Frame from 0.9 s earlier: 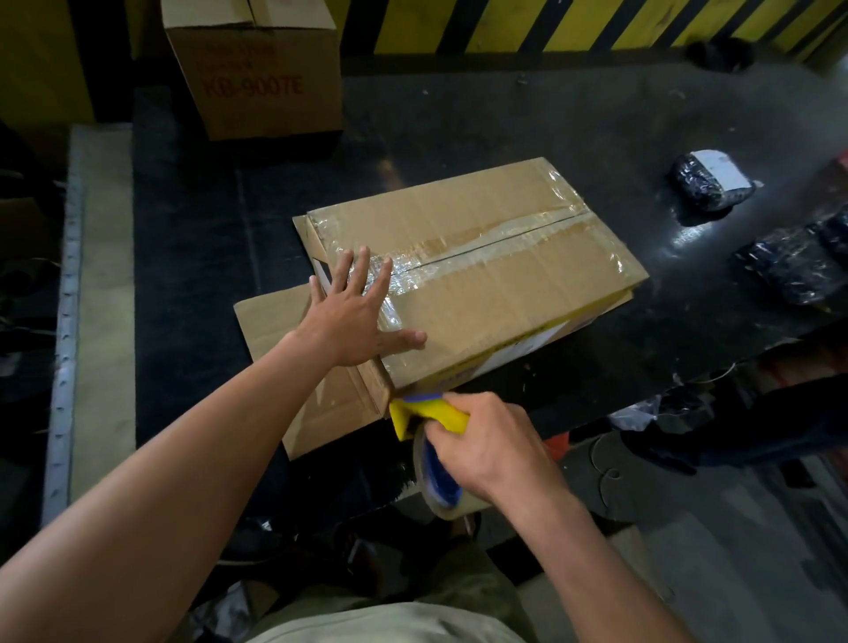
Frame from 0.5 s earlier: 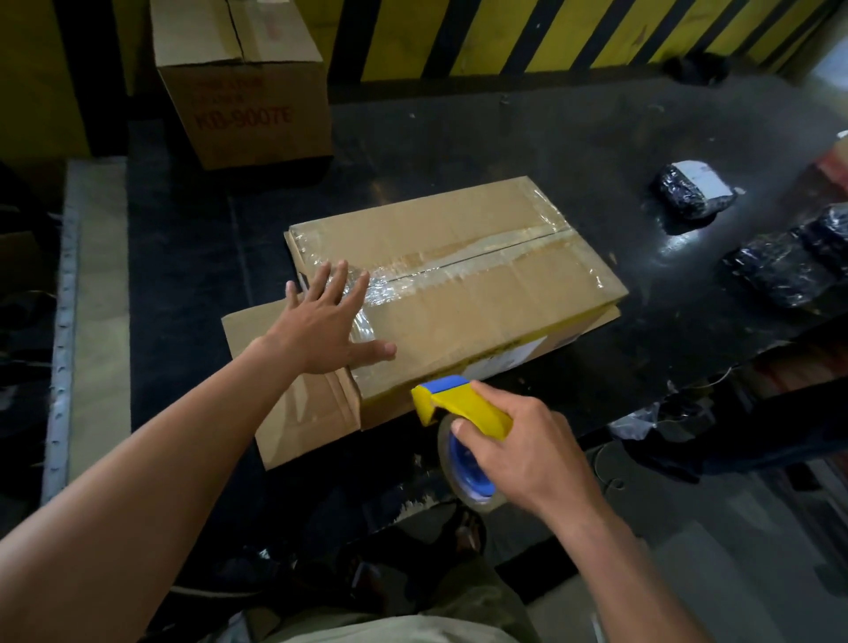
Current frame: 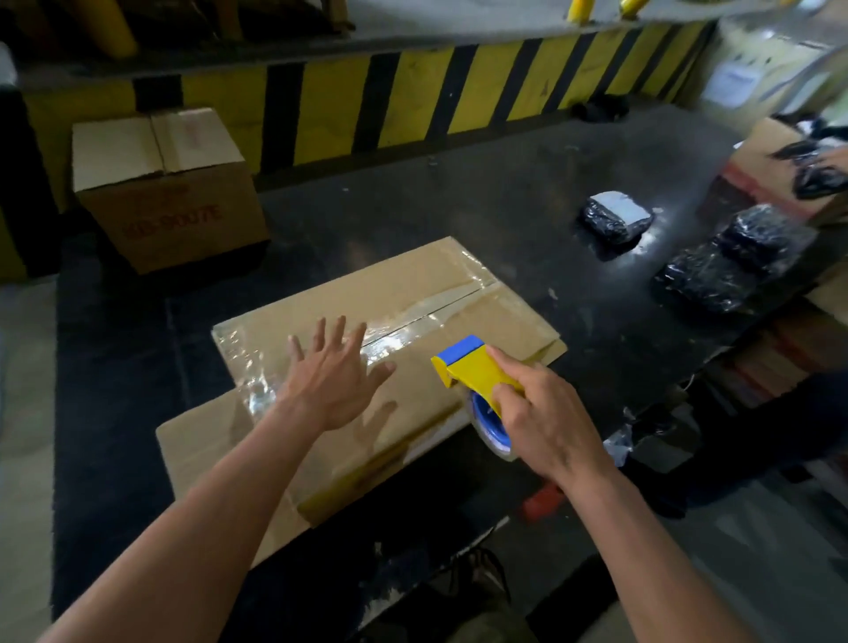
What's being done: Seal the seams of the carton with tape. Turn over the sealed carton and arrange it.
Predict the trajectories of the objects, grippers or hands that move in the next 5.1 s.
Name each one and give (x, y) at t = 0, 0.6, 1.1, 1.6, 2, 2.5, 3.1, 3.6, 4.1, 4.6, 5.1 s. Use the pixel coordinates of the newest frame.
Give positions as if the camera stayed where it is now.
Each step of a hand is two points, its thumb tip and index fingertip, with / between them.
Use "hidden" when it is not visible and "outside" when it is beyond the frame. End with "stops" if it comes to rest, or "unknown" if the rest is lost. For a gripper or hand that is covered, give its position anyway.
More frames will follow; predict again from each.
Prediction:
long cardboard carton with yellow stripe: (378, 371) (482, 293) (478, 292) (478, 292) (478, 292) (412, 319) (352, 274) (320, 216) (335, 200) (301, 154) (328, 214)
yellow and blue tape dispenser: (484, 395) (627, 293) (598, 325) (594, 315) (599, 300) (593, 287) stops
left hand: (394, 357)/(364, 319) (535, 314)/(496, 282) (510, 313)/(470, 285) (511, 311)/(470, 283) (499, 308)/(459, 280) (314, 351)/(272, 340) (252, 317)/(130, 324) (198, 302)/(56, 262) (35, 207)/(62, 269) (126, 267)/(85, 294) (205, 342)/(106, 258)
right hand: (499, 379)/(490, 341) (606, 308)/(611, 298) (588, 336)/(582, 331) (562, 358)/(585, 318) (558, 333)/(579, 301) (454, 295)/(460, 285) (432, 276)/(449, 246) (422, 157)/(425, 185) (451, 120)/(434, 168) (434, 200)/(440, 176) (416, 236)/(433, 191)

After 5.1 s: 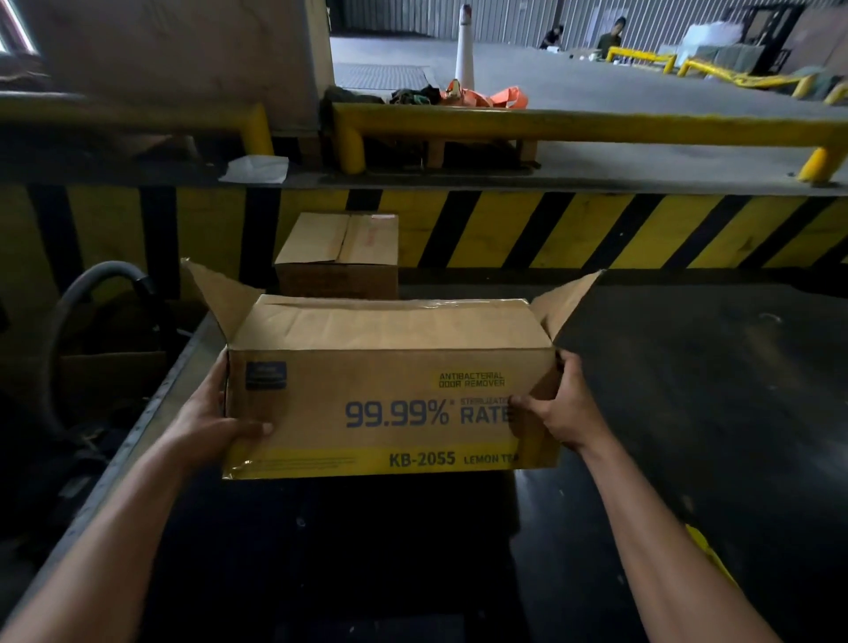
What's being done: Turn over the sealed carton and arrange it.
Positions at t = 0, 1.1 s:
long cardboard carton with yellow stripe: (391, 382) (397, 416)
left hand: (277, 432)/(240, 342) (287, 449)/(229, 384)
right hand: (506, 397)/(546, 351) (517, 443)/(560, 394)

